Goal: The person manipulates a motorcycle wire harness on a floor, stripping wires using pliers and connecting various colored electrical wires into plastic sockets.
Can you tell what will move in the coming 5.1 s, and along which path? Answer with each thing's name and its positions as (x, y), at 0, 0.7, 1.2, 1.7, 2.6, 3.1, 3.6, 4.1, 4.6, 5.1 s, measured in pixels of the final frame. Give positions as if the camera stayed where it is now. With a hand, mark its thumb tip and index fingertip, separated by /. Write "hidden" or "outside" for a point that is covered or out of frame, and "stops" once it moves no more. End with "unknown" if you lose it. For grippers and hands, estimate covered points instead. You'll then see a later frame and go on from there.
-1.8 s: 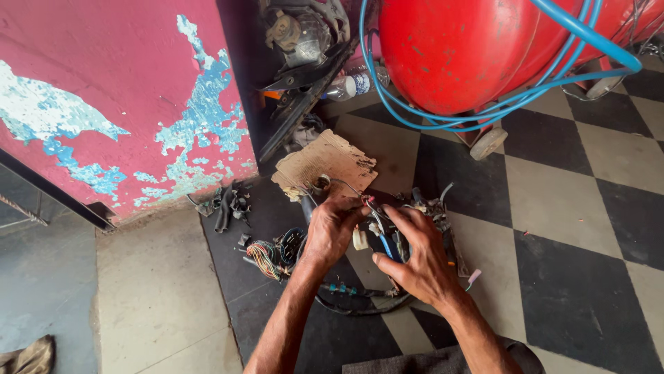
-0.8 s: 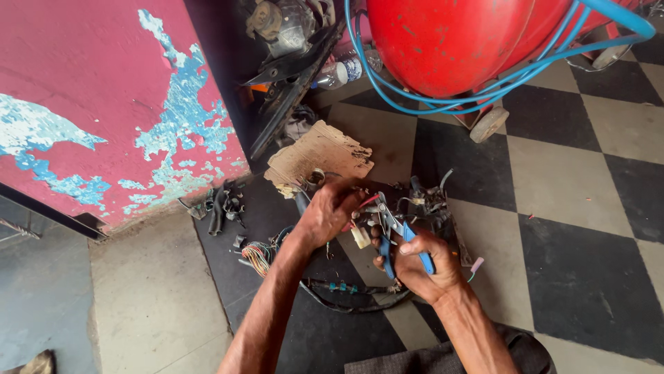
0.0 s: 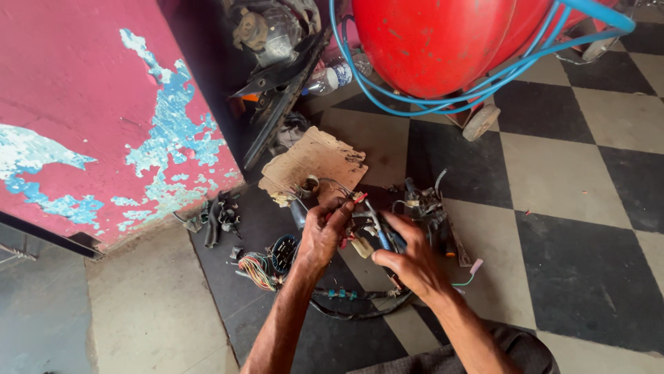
left hand: (351, 204)/(359, 212) (358, 206)/(359, 203) (357, 206)/(359, 203) (353, 203)/(354, 201) (352, 207)/(356, 207) (362, 218)/(365, 206) (361, 231)/(366, 212) (360, 233)/(364, 210) (350, 204)/(348, 202) (344, 203)/(353, 213)
right hand: (378, 257)/(374, 219) (368, 250)/(375, 207) (374, 250)/(380, 207) (378, 246)/(386, 208) (373, 253)/(367, 216) (380, 253)/(373, 239) (386, 259)/(379, 229) (385, 257)/(379, 226) (377, 258)/(374, 220) (364, 248)/(370, 207)

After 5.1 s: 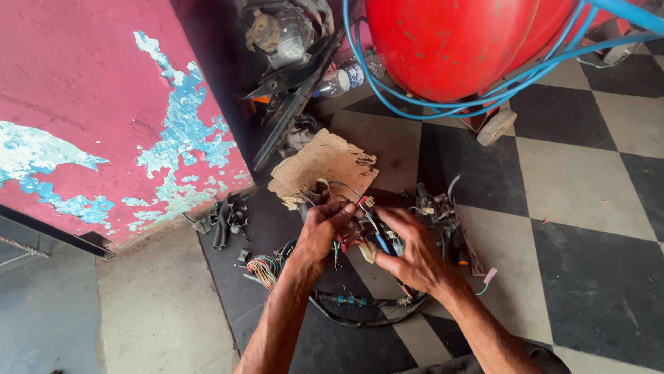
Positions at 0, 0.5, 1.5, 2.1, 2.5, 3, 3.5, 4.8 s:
blue-handled pliers: (380, 237) (377, 237) (380, 237) (383, 239) (387, 242) (436, 216) (392, 253) (389, 244)
left hand: (351, 206)/(360, 216) (353, 205)/(358, 218) (351, 205)/(358, 215) (362, 211)/(359, 219) (384, 233)/(360, 234) (365, 233)/(353, 231) (360, 224)/(364, 222) (371, 227)/(362, 218)
right hand: (371, 253)/(378, 210) (370, 253)/(377, 207) (376, 254)/(376, 216) (387, 253)/(378, 213) (390, 263)/(375, 224) (423, 220)/(419, 201) (383, 265)/(377, 236) (390, 258)/(377, 225)

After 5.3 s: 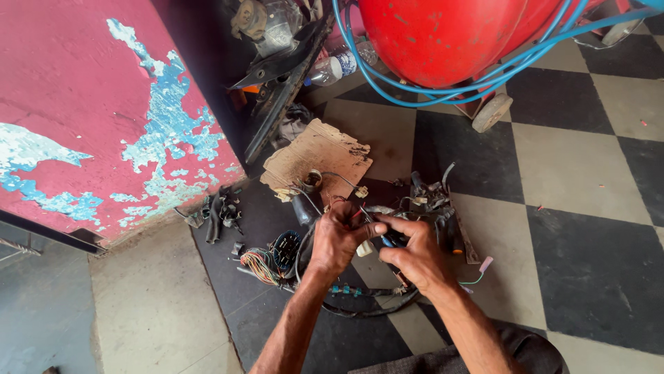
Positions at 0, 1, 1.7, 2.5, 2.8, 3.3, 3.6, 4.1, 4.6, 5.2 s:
blue-handled pliers: (386, 240) (409, 260) (405, 273) (457, 241) (456, 243) (450, 246) (450, 241) (457, 251) (402, 288) (406, 288)
left hand: (385, 228)/(351, 232) (377, 226)/(365, 229) (316, 209)/(311, 195) (395, 233)/(381, 235) (393, 235)/(386, 229) (391, 234)/(386, 233) (388, 242)/(383, 239) (381, 242)/(382, 245) (386, 237)/(385, 240) (371, 233)/(375, 239)
right hand: (385, 255)/(374, 219) (395, 248)/(393, 229) (410, 249)/(428, 234) (462, 215)/(466, 215) (459, 218)/(463, 217) (447, 223)/(449, 222) (462, 217)/(458, 221) (453, 220)/(455, 222) (395, 264)/(393, 253) (397, 262)/(395, 250)

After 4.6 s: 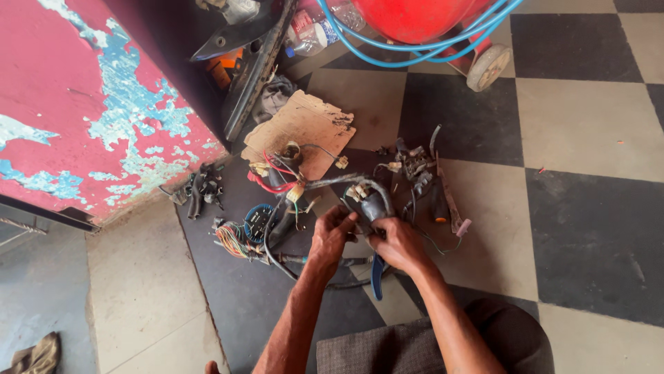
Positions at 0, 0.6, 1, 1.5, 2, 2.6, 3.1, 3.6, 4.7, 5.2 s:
blue-handled pliers: (378, 265) (381, 266) (383, 264) (385, 261) (380, 264) (383, 267) (392, 265) (392, 263) (392, 266) (399, 250)
left hand: (355, 213)/(357, 216) (343, 209)/(349, 215) (351, 209)/(351, 217) (345, 205)/(354, 214) (357, 220)/(356, 218) (356, 205)/(350, 213) (352, 209)/(357, 206) (366, 219)/(365, 210) (351, 211)/(357, 216) (353, 199)/(356, 199)
right hand: (370, 241)/(370, 229) (372, 238)/(371, 227) (371, 239)/(370, 228) (369, 235)/(366, 227) (363, 234)/(365, 229) (361, 229)/(359, 223) (364, 234)/(362, 230) (372, 215)/(376, 207) (368, 214)/(368, 216) (362, 202)/(363, 209)

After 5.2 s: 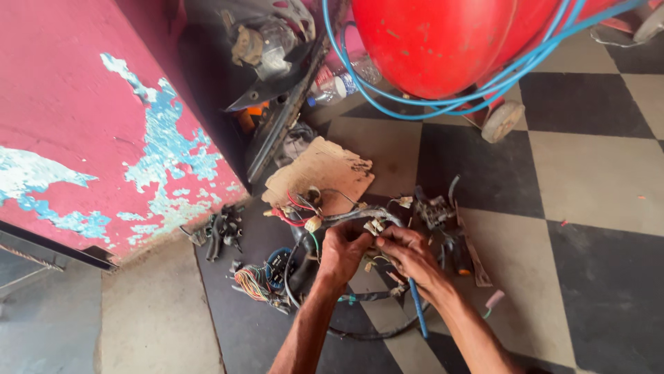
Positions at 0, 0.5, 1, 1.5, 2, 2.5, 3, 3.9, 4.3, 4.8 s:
blue-handled pliers: (415, 293) (409, 278) (405, 281) (407, 282) (415, 275) (418, 273) (363, 324) (411, 274) (432, 257) (414, 259)
motorcycle wire harness: (342, 262) (337, 254) (335, 261) (338, 257) (335, 252) (333, 252) (344, 253) (341, 255) stops
left hand: (367, 238)/(370, 237) (365, 234)/(372, 240) (369, 238)/(376, 242) (365, 239)/(370, 244) (366, 239)/(372, 244) (368, 232)/(375, 235) (363, 233)/(359, 230) (379, 233)/(370, 227) (389, 231)/(389, 229) (390, 239)/(393, 241)
right hand: (377, 241)/(377, 248) (379, 236)/(378, 242) (381, 238)/(377, 244) (382, 239)/(381, 240) (386, 231)/(386, 234) (396, 217)/(396, 220) (342, 288)/(353, 263) (420, 273)/(399, 259) (433, 252)/(426, 238) (408, 268)/(411, 243)

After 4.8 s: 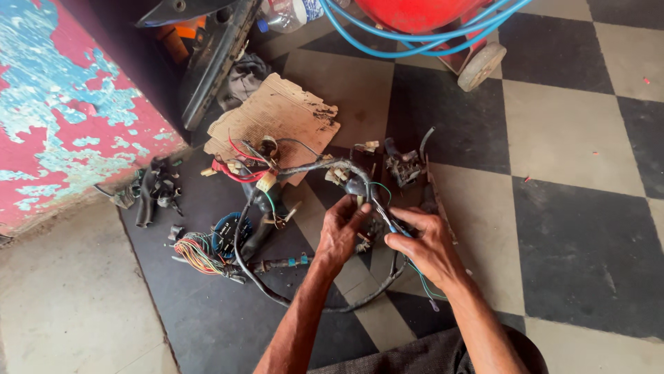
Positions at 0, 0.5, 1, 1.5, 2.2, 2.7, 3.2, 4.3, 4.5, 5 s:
blue-handled pliers: (393, 229) (389, 229) (385, 232) (395, 233) (383, 231) (382, 230) (375, 231) (375, 222) (375, 225) (373, 233)
left hand: (368, 206)/(370, 208) (363, 209)/(369, 215) (362, 212)/(367, 220) (360, 210)/(358, 210) (365, 211)/(363, 211) (361, 219)/(363, 213) (358, 218)/(357, 213) (349, 201)/(356, 212) (350, 204)/(357, 213) (351, 213)/(355, 220)
right hand: (388, 239)/(390, 210) (385, 243)/(380, 213) (382, 245)/(378, 216) (388, 237)/(378, 216) (380, 243)/(380, 211) (380, 244)/(379, 209) (368, 245)/(372, 211) (372, 235)/(370, 205) (370, 235)/(369, 206) (368, 244)/(367, 214)

